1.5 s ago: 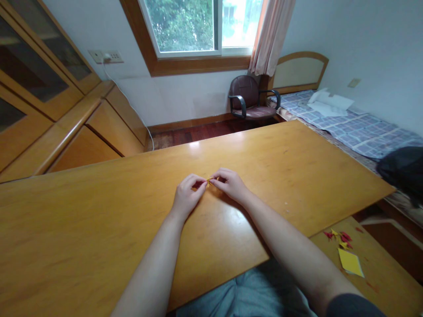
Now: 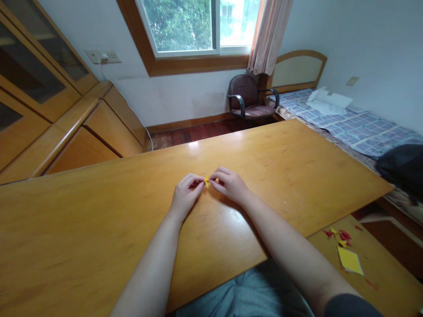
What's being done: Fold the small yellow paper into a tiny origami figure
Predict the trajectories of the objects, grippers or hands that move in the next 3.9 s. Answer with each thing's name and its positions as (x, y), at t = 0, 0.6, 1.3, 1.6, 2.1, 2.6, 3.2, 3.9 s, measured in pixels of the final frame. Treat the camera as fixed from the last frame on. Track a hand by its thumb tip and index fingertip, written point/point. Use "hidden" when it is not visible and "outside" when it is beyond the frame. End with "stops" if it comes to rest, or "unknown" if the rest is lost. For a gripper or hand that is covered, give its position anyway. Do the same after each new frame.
left hand: (204, 184)/(205, 184) (200, 181)/(200, 181) (203, 180)/(201, 179) (200, 178)/(198, 177) (202, 180)/(200, 178) stops
right hand: (212, 182)/(210, 183) (211, 180)/(209, 179) (212, 176)/(210, 178) (214, 174)/(212, 174) (212, 176)/(210, 177) (213, 178)/(209, 177) (211, 179)/(208, 179) (212, 180)/(211, 181)

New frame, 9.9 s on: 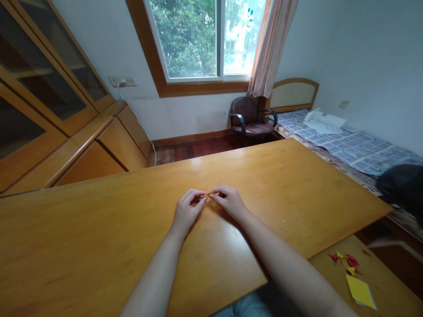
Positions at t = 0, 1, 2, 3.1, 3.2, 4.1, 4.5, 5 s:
small yellow origami crane: (208, 194) (208, 196) (205, 197) (206, 214) (206, 213) (207, 213) (205, 212) (205, 195)
left hand: (206, 199)/(206, 197) (205, 198)/(205, 200) (204, 200)/(204, 200) (204, 215)/(204, 216) (204, 215)/(204, 215) (203, 217)/(203, 218) (203, 216)/(200, 219) (191, 199)/(190, 200)
right hand: (210, 196)/(209, 196) (210, 198)/(209, 198) (209, 199)/(208, 199) (210, 214)/(208, 215) (210, 214)/(208, 215) (211, 214)/(209, 215) (211, 215)/(207, 215) (209, 198)/(208, 198)

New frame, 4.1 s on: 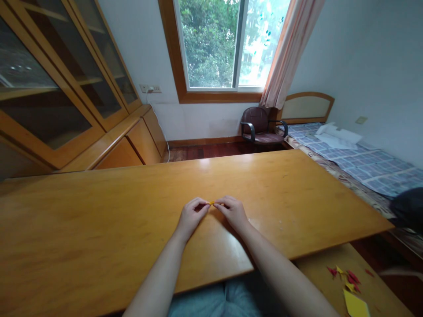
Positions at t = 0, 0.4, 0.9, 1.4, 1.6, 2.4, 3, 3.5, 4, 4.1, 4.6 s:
small yellow origami crane: (212, 203) (210, 203) (211, 189) (208, 188) stops
left hand: (208, 206)/(208, 207) (209, 205)/(206, 208) (200, 190)/(199, 192) (204, 193)/(204, 193) stops
right hand: (215, 204)/(214, 206) (215, 206)/(212, 205) (215, 192)/(214, 192) (213, 189)/(211, 189) (211, 192)/(209, 192) stops

